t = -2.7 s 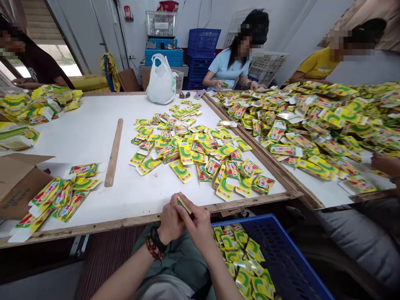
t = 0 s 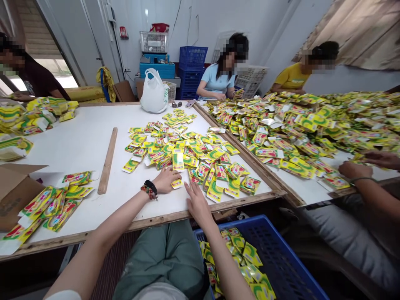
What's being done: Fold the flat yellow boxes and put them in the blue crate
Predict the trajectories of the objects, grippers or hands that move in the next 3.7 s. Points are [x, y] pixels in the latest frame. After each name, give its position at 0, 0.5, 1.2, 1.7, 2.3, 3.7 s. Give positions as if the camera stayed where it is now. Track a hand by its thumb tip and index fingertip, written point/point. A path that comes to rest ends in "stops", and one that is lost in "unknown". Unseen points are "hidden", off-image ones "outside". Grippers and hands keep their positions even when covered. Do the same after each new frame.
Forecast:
yellow printed box: [176, 180] [176, 207] [178, 216] [177, 214] [175, 210] hidden
left hand: [173, 184]/[182, 181] [184, 214]/[171, 191] [184, 224]/[179, 206] [185, 222]/[180, 205] [182, 219]/[174, 201] [194, 217]/[195, 189]
right hand: [191, 198]/[183, 185] [182, 199]/[175, 197] [182, 209]/[183, 195] [178, 209]/[176, 200] [174, 217]/[179, 195] [197, 200]/[193, 192]

